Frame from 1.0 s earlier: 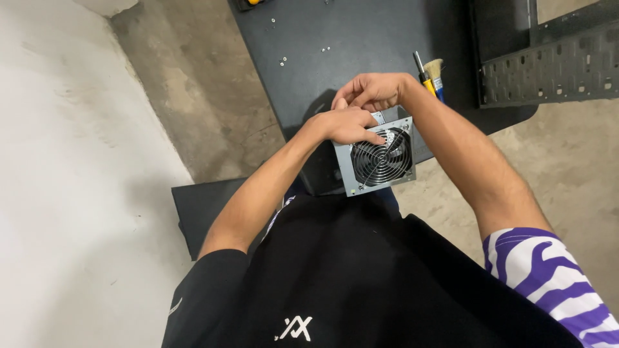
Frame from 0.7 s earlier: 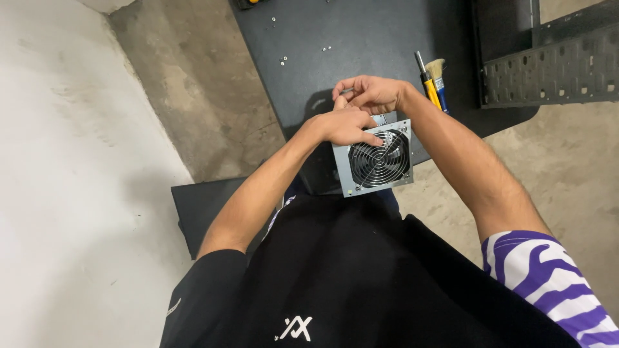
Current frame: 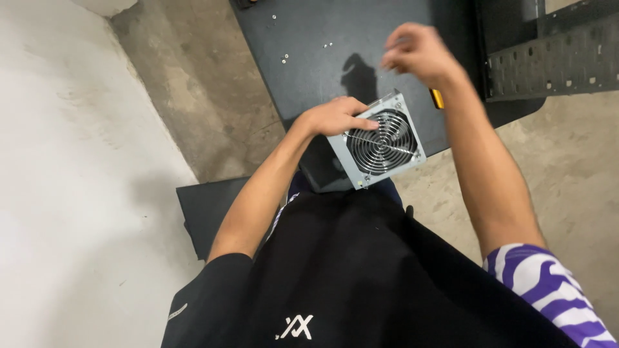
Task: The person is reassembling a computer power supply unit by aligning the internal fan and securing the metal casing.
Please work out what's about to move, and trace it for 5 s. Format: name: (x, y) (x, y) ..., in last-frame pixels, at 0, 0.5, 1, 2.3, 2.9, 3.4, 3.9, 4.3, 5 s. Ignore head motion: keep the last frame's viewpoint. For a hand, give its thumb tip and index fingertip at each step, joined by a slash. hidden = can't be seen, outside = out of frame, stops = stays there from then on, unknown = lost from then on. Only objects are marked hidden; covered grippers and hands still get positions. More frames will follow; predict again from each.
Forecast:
left hand: (378, 127)/(358, 128) (382, 121)/(369, 130) (394, 110)/(377, 117) (356, 135)/(379, 120) (361, 129)/(376, 116) (360, 124)/(374, 120) (357, 126)/(369, 124) (348, 125)/(369, 123) (352, 123)/(367, 123)
right hand: (383, 58)/(388, 48) (401, 176)/(403, 164) (394, 177)/(394, 171) (388, 172)/(391, 163) (388, 197)/(396, 193) (380, 153)/(382, 155) (361, 137)/(362, 131) (353, 135)/(349, 123) (353, 131)/(348, 126)

